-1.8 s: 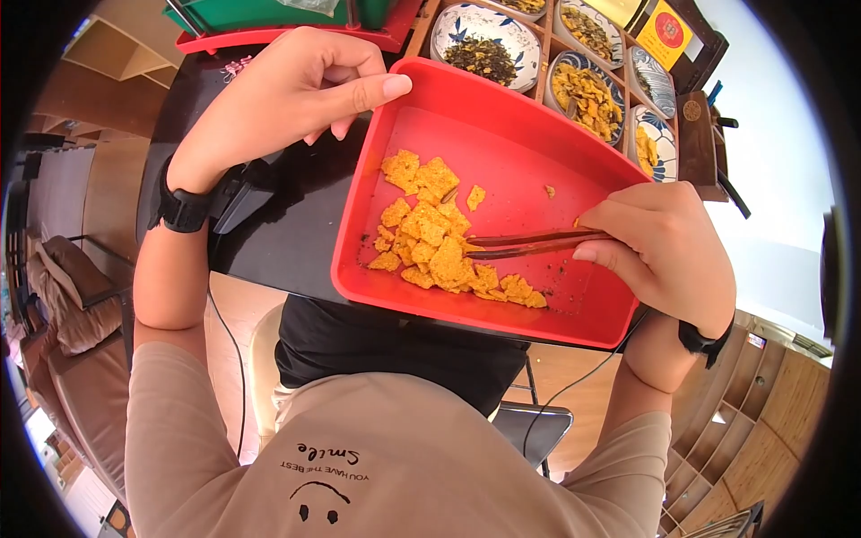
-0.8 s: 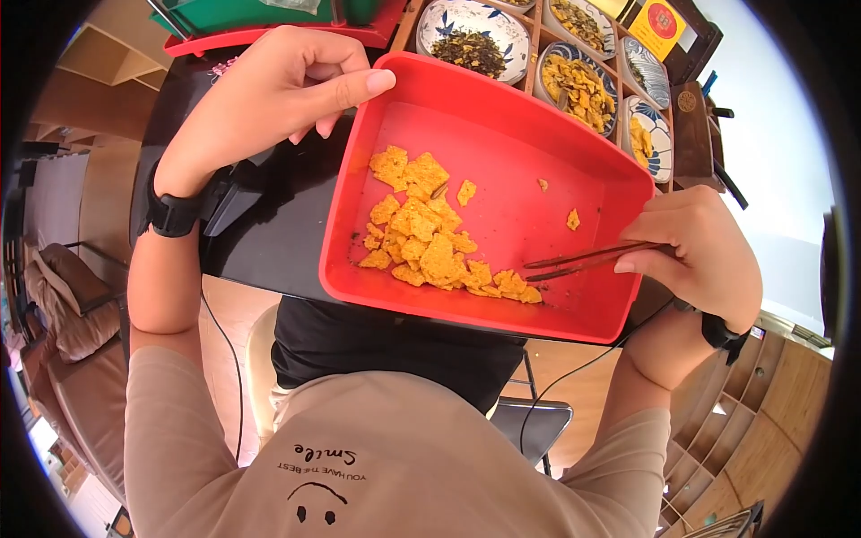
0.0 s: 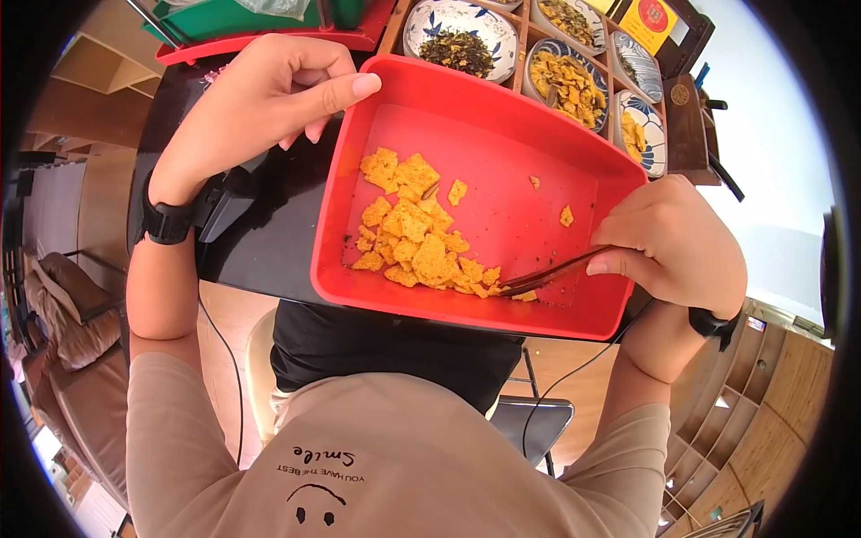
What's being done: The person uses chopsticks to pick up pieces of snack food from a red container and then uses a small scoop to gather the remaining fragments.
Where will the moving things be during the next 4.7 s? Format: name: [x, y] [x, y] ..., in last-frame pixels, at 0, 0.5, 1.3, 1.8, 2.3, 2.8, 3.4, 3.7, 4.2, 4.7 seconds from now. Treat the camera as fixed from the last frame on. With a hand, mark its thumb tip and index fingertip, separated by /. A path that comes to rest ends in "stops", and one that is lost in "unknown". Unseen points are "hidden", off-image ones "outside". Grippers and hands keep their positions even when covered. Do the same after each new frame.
brown wooden tongs: [568, 265] [679, 166] [600, 250] [576, 260] [599, 228] [706, 134] [619, 179] [604, 184] [605, 187] [704, 153]
yellow snack chip: [500, 286] [609, 139] hidden hidden hidden hidden hidden hidden hidden hidden
right hand: [595, 272]/[611, 250] [695, 195]/[703, 185] [628, 257]/[631, 230] [595, 264]/[602, 242] [642, 229]/[642, 201] [723, 152]/[722, 150] [640, 191]/[645, 173] [625, 194]/[631, 175] [635, 192]/[641, 174] [723, 162]/[726, 157]

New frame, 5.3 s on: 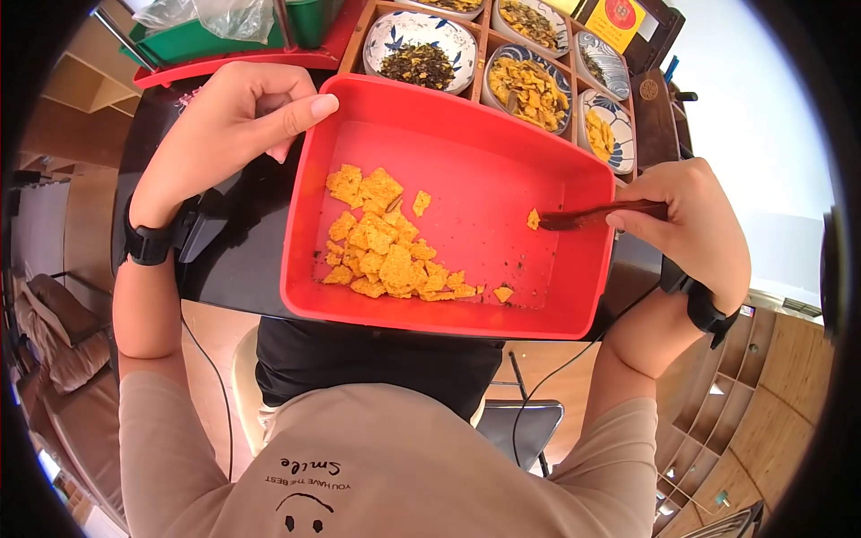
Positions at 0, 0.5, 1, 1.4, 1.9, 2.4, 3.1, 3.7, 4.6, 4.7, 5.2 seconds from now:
brown wooden tongs: [603, 213] [545, 251] [568, 239] [542, 262] [579, 224] [674, 127] [476, 225] [466, 235] [501, 268] [497, 269] [477, 269]
small yellow snack chip: [533, 219] [502, 264] [501, 269] [489, 290] [507, 242] hidden hidden hidden hidden hidden hidden
right hand: [620, 221]/[620, 199] [574, 255]/[572, 227] [592, 248]/[596, 221] [569, 264]/[569, 238] [623, 225]/[626, 194] [692, 138]/[693, 137] [540, 239]/[507, 200] [530, 248]/[492, 210] [562, 284]/[542, 244] [557, 287]/[531, 244] [526, 292]/[509, 248]

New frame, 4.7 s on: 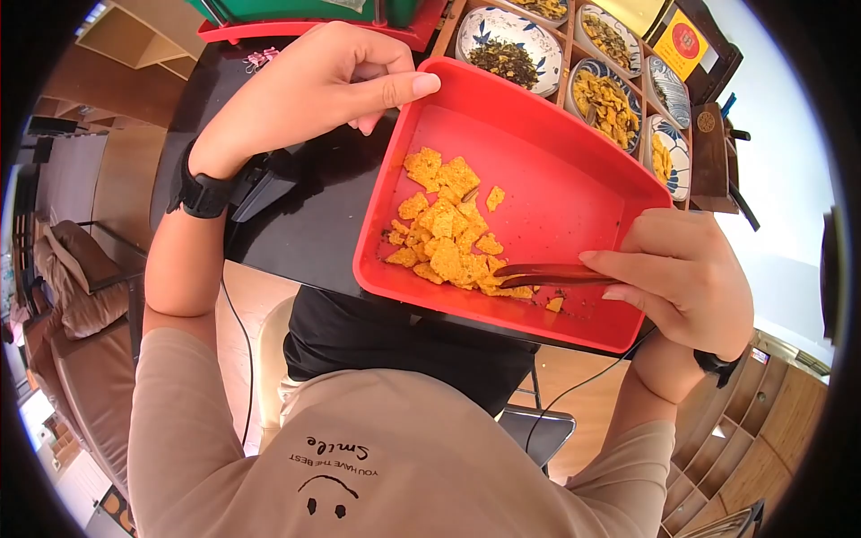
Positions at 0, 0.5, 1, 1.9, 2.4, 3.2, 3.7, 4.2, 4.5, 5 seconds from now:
brown wooden tongs: [564, 274] [546, 271] [546, 275] [727, 178] [599, 285] [578, 288] [569, 291] [730, 186] [727, 169] [548, 174]
right hand: [614, 300]/[600, 256] [586, 300]/[580, 256] [588, 299]/[584, 260] [742, 199]/[745, 189] [630, 304]/[630, 269] [604, 307]/[607, 271] [601, 305]/[604, 272] [748, 205]/[752, 193] [742, 196]/[745, 179] [637, 223]/[593, 168]

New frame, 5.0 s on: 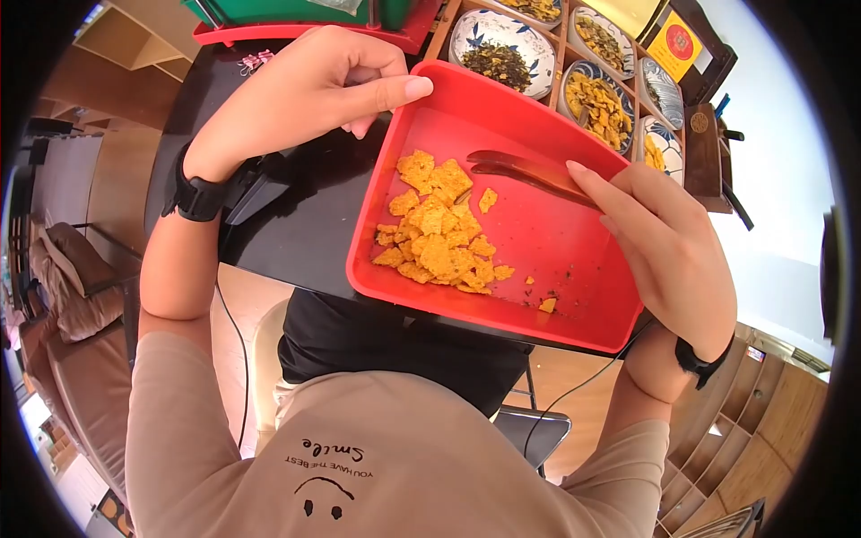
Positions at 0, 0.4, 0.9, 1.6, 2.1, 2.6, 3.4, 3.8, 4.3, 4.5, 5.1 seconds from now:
brown wooden tongs: [541, 176] [522, 190] [510, 199] [555, 237] [544, 248] [532, 254] [702, 151] [723, 173] [590, 220] [578, 216] [554, 235]
large yellow snack chip: hidden hidden hidden hidden [469, 248] [461, 261] [646, 104] hidden hidden hidden hidden
yellow snack chip: hidden hidden hidden hidden hidden hidden hidden hidden [501, 226] [501, 226] [480, 230]
right hand: [630, 224]/[586, 169] [610, 228]/[553, 180] [600, 237]/[542, 198] [627, 264]/[581, 236] [606, 264]/[587, 226] [589, 266]/[578, 232] [734, 205]/[731, 174] [741, 206]/[738, 184] [637, 236]/[644, 219] [616, 227]/[637, 226] [591, 247]/[625, 243]

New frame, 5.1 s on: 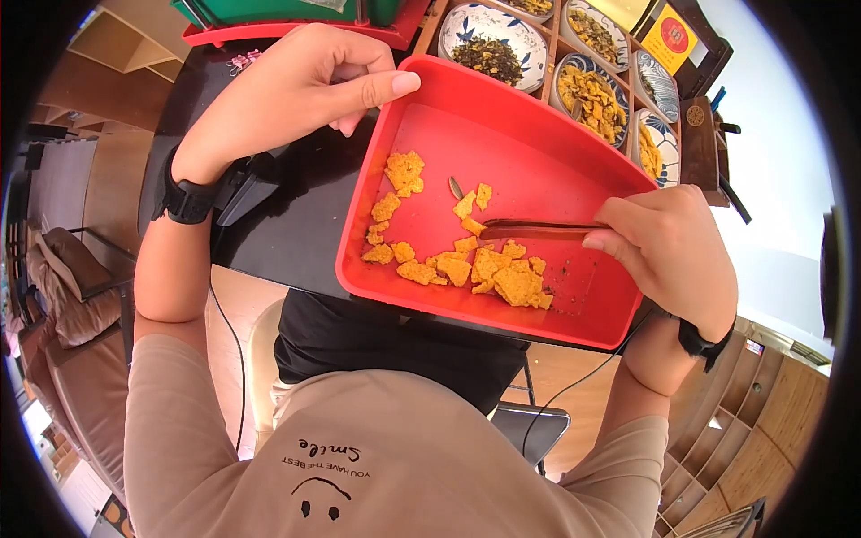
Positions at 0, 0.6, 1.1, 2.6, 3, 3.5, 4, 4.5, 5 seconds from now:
brown wooden tongs: [549, 230] [548, 231] [544, 236] [595, 241] [573, 244] [559, 254] [570, 249] [709, 168] [574, 238]
large yellow snack chip: hidden hidden hidden [489, 264] [489, 264] [480, 270] [487, 258] [652, 143] hidden
right hand: [588, 242]/[621, 237] [584, 243]/[615, 237] [576, 255]/[610, 246] [622, 250]/[643, 238] [605, 256]/[629, 246] [588, 262]/[616, 253] [607, 266]/[634, 249] [733, 188]/[736, 206] [614, 257]/[627, 225]

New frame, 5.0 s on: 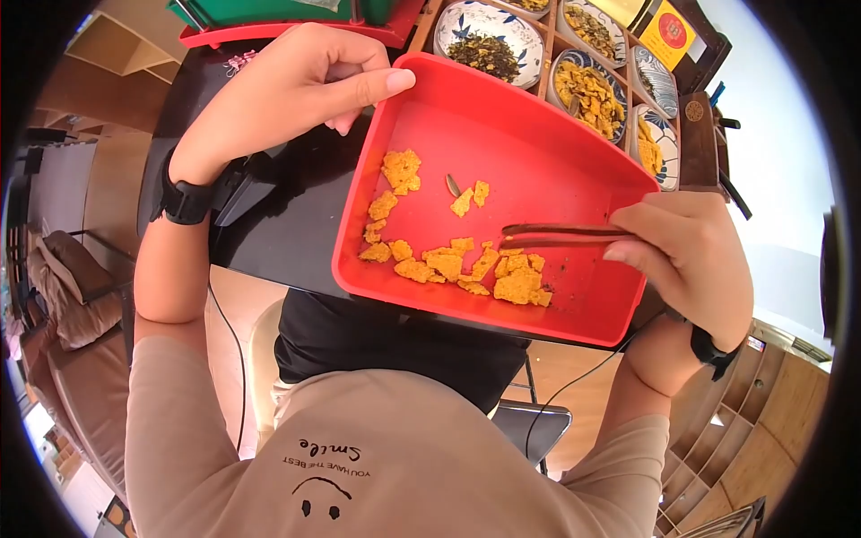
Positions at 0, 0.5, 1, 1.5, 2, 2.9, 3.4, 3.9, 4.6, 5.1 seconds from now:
brown wooden tongs: [572, 235] [529, 265] [567, 233] [709, 150] [574, 232] [549, 253] [548, 249] [714, 169] [596, 228] [565, 241]
yellow snack chip: hidden hidden hidden hidden hidden [476, 274] [472, 261] [660, 127] hidden hidden
right hand: [612, 254]/[626, 221] [569, 283]/[587, 251] [606, 266]/[624, 236] [731, 174]/[734, 188] [610, 253]/[624, 221] [586, 260]/[613, 242] [588, 257]/[616, 242] [738, 195]/[739, 202] [625, 240]/[638, 225] [591, 246]/[617, 237]

